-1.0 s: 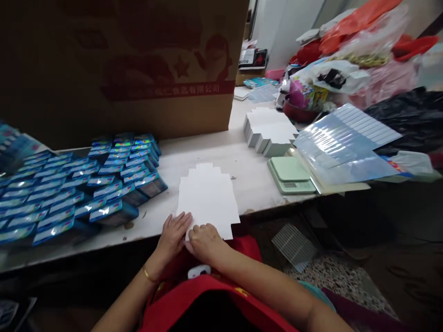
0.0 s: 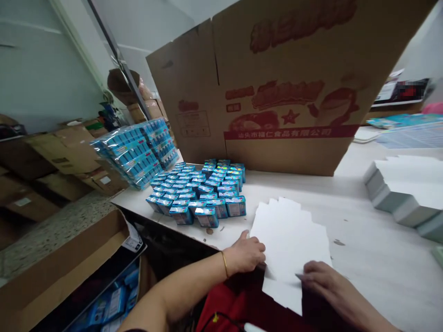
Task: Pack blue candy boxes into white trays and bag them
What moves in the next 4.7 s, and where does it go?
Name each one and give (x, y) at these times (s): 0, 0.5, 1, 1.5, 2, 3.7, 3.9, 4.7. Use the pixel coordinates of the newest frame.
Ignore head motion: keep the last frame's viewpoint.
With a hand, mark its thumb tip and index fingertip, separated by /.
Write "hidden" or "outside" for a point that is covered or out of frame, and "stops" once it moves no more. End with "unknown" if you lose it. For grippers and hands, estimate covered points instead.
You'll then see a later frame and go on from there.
white cardboard tray with blue sides: (289, 249) (281, 241) (284, 242) (276, 222) (277, 222) (275, 237) (267, 261) (267, 274)
left hand: (259, 262)/(260, 263) (275, 263)/(270, 263) (277, 263)/(276, 265) (283, 254)/(283, 245) (273, 254)/(270, 237) (253, 224)/(249, 216) unknown
right hand: (307, 273)/(301, 277) (296, 265)/(292, 274) (295, 287)/(285, 264) (304, 277)/(287, 246) (296, 271)/(280, 246) (271, 281)/(268, 279) (270, 317)/(270, 318) (272, 231)/(268, 231)

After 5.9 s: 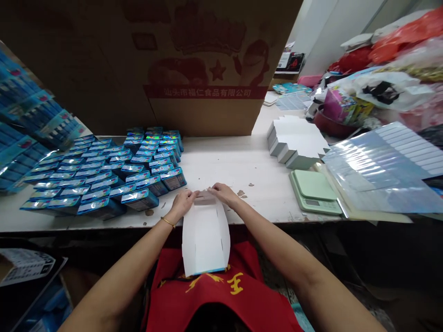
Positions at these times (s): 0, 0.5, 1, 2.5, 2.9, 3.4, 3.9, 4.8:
white cardboard tray with blue sides: (206, 234) (205, 237) hidden (221, 202) (219, 206) (217, 210) (208, 200) (208, 200)
left hand: (198, 191)/(194, 200) (197, 200)/(197, 199) (214, 234)/(217, 216) (211, 196)/(212, 191) (207, 196)/(211, 194) (209, 201)/(211, 195) (161, 204)/(144, 194) (134, 207)/(123, 190)
right hand: (209, 190)/(211, 192) (206, 202)/(203, 198) unknown

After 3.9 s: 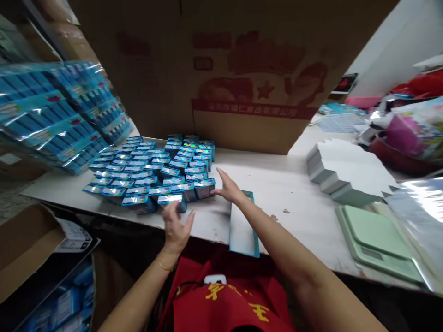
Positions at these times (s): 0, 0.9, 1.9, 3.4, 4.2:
bunch of three blue candy boxes: hidden (163, 199) (204, 197) (244, 196) (246, 195)
left hand: (193, 212)/(180, 199) (168, 209)/(162, 191) (208, 214)/(192, 189) (239, 222)/(234, 202) (184, 204)/(179, 192)
right hand: (214, 191)/(217, 168) (173, 213)/(171, 188) (215, 187)/(209, 182) (233, 214)/(235, 187) (191, 183)/(194, 162)

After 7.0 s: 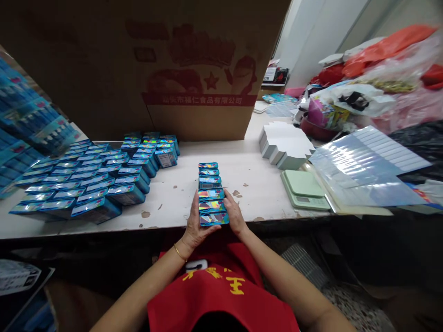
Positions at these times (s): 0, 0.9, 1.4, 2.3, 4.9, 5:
clear plastic bag: hidden hidden (338, 181) (269, 182) (158, 215) (159, 215)
clear plastic bag: hidden hidden (335, 182) (269, 181) hidden hidden
left hand: (219, 225)/(196, 194) (185, 180)/(186, 175) (215, 185)/(218, 183) (277, 194)/(274, 193) (170, 228)/(172, 214) (169, 228)/(172, 216)
right hand: (224, 199)/(220, 188) (201, 192)/(201, 173) (334, 192)/(335, 190) (269, 197)/(265, 202) unknown

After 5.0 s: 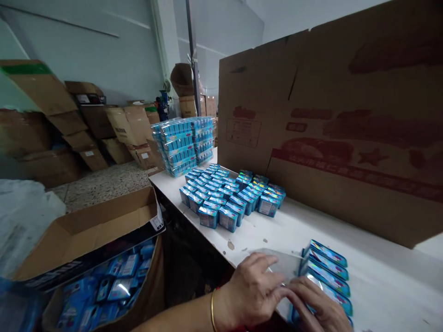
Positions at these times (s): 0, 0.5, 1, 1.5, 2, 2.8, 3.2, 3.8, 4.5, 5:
white cardboard tray with blue sides: (322, 290) (322, 290) (322, 290) (322, 290) (322, 290) (281, 309) (281, 306) (285, 300) (290, 296) (285, 295)
bunch of three blue candy boxes: (325, 264) (325, 264) (325, 264) (325, 264) (325, 264) (286, 273) (289, 275) (292, 267) stops
bunch of three blue candy boxes: (325, 302) (325, 302) (325, 302) (325, 302) (325, 302) outside (282, 329) (283, 316) (288, 312) (280, 311)
clear plastic bag: (277, 272) (283, 268) (300, 270) (332, 236) (339, 220) (284, 230) (289, 237) (303, 236) (317, 244) (308, 254)
left hand: (290, 300)/(291, 286) (263, 271)/(276, 263) (267, 262)/(267, 256) (305, 227)/(305, 231) (309, 222)/(311, 229) (267, 239)/(272, 248) (265, 254)/(258, 235) (280, 242)/(280, 246) (277, 252)/(277, 252) (269, 261)/(264, 264)
right hand: (290, 293)/(284, 299) (297, 312)/(289, 289) (348, 302)/(365, 292) (365, 264)/(368, 261) (359, 249)/(352, 250) (298, 259)/(293, 264) (307, 275)/(310, 270) (320, 264)/(312, 267) (318, 285)/(311, 282) (316, 293)/(313, 301)

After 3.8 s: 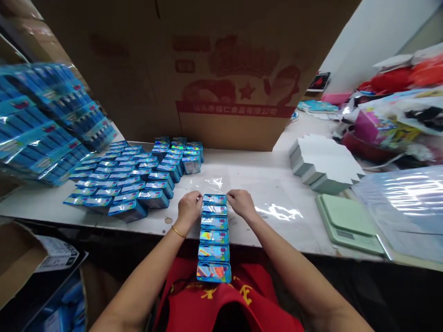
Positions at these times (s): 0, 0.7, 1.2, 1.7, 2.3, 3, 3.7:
white cardboard tray with blue sides: (214, 241) (215, 236) (215, 235) (219, 245) (219, 205) (219, 205) (213, 210)
bunch of three blue candy boxes: (215, 211) (216, 209) (216, 208) (222, 213) (222, 184) (222, 184) (229, 198)
bunch of three blue candy boxes: (214, 255) (215, 251) (214, 250) (218, 261) (217, 212) (217, 212) (199, 211)
clear plastic bag: (214, 184) (221, 186) (220, 196) (224, 232) (220, 205) (220, 203) (213, 208)
left hand: (202, 198)/(203, 200) (202, 208)/(202, 208) (200, 217)/(199, 221) (195, 280)/(196, 285) (199, 232)/(198, 233) (195, 234)/(198, 245) (183, 212)/(181, 204)
right hand: (231, 196)/(227, 201) (231, 213)/(228, 212) (233, 216)/(232, 222) (244, 291)/(247, 292) (230, 249)/(227, 258) (218, 238)/(219, 244) (244, 199)/(241, 198)

